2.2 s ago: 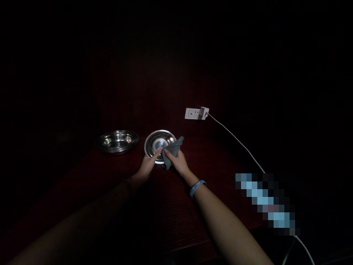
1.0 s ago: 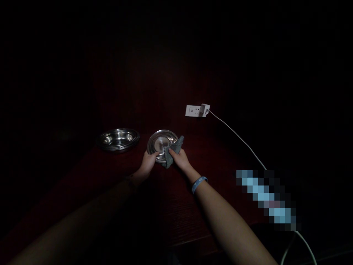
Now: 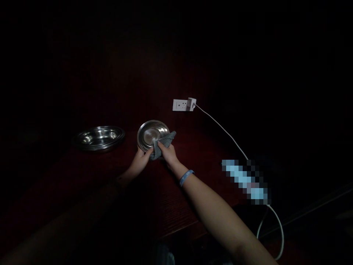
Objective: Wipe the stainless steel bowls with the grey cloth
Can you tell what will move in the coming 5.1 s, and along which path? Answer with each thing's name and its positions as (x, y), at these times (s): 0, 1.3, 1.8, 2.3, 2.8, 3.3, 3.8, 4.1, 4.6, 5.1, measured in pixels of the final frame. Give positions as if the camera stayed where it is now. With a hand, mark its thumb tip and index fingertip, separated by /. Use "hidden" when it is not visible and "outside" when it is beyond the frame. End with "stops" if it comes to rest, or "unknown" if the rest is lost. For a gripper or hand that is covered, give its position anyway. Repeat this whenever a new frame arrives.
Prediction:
small stainless steel bowl: (153, 138) (155, 147) (151, 143) (148, 140) (150, 139) (146, 138) (146, 138) (151, 139) (158, 146) (159, 147)
grey cloth: (162, 144) (177, 136) (182, 137) (176, 135) (167, 135) (162, 139) (160, 135) (164, 138) (172, 136) (169, 136)
left hand: (152, 147)/(147, 136) (144, 143)/(147, 142) unknown
right hand: (158, 141)/(157, 142) (179, 130)/(174, 133) (193, 132)/(185, 129) (190, 129)/(181, 127) (174, 128)/(161, 127) (176, 129)/(160, 128) (172, 127)/(159, 126) (166, 129)/(160, 125) (176, 125)/(164, 126) (170, 131)/(169, 132)

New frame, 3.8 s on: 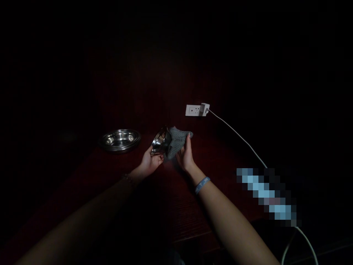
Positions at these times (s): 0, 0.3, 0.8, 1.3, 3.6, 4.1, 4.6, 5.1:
small stainless steel bowl: (161, 142) (166, 144) (172, 150) (172, 152) (162, 145) (157, 143) (166, 144) (201, 138)
grey cloth: (177, 141) (180, 144) (187, 142) (184, 142) (180, 156) stops
left hand: (155, 145)/(162, 146) (161, 149)/(165, 149) (167, 152)/(170, 152) (166, 151)/(168, 151) (152, 144)/(155, 142) (149, 144)/(154, 141) (154, 142)/(158, 140) (157, 146)/(159, 144)
right hand: (187, 133)/(174, 132) (181, 135)/(175, 130) (190, 131)/(178, 131) (184, 136)/(183, 138) (185, 143)/(184, 141) (161, 161)/(160, 152) (170, 153)/(170, 154) (199, 142)/(196, 139)

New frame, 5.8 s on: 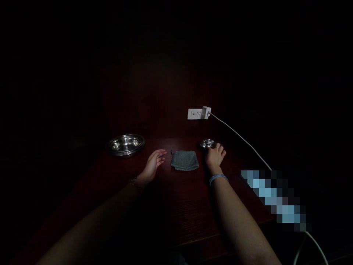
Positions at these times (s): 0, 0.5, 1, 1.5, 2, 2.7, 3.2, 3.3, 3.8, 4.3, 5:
grey cloth: (185, 160) (185, 160) (185, 160) (185, 160) (185, 160) (185, 160) (185, 160) (185, 160) (185, 160) (188, 162) (182, 151)
wide stainless steel bowl: (126, 143) (126, 143) (126, 143) (126, 143) (127, 143) (144, 133) (179, 141) (177, 141) (167, 149) (164, 149) (169, 152)
left hand: (161, 152)/(164, 151) (163, 152)/(166, 152) (164, 156)/(168, 154) (139, 147)/(139, 143) (137, 144)/(137, 140) (149, 147)/(155, 144) (171, 162)/(164, 141) (167, 153)/(150, 136) (161, 153)/(162, 150) (159, 155)/(160, 151) (157, 147)/(164, 148)
right hand: (209, 148)/(207, 148) (210, 150)/(215, 145) (206, 147)/(205, 145) (193, 147)/(190, 147) (190, 150)/(186, 151) (186, 144)/(182, 144) (186, 142)/(184, 138) (185, 142)/(182, 139) (193, 136)/(183, 141) (188, 157)/(194, 149) (167, 161)/(161, 146)

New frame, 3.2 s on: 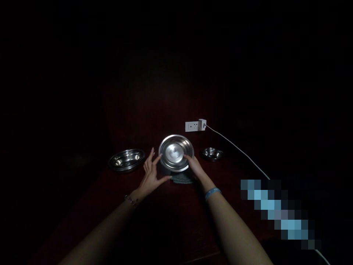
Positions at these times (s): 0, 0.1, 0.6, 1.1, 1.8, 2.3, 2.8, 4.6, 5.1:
grey cloth: (183, 177) (183, 177) (183, 177) (185, 174) (174, 164) (169, 166) (168, 165) (170, 169) (170, 170)
wide stainless steel bowl: (176, 153) (175, 154) (165, 162) (162, 162) (167, 165) (166, 164) (162, 162) (166, 159) (165, 161)
left hand: (169, 175)/(161, 154) (165, 166)/(149, 150) (159, 167)/(161, 164) (158, 169)/(159, 164) (156, 160)/(163, 160) stops
right hand: (183, 154)/(181, 150) (183, 154)/(180, 151) (190, 148)/(180, 153) (187, 169)/(193, 160) (165, 174)/(159, 159) (161, 179)/(157, 172) (166, 168)/(166, 173) (170, 167)/(169, 166) (170, 167)/(169, 166)

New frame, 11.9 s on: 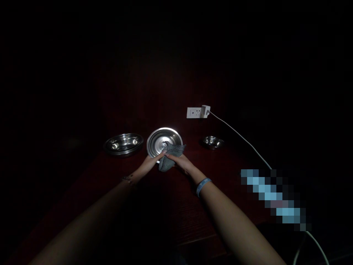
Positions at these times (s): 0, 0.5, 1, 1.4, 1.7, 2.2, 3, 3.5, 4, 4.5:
right hand: (166, 154)/(165, 151) (166, 153)/(164, 150) (167, 154)/(165, 152) (169, 153)/(167, 152) (170, 153)/(168, 151) (171, 148)/(169, 150) (170, 151)/(169, 151) stops

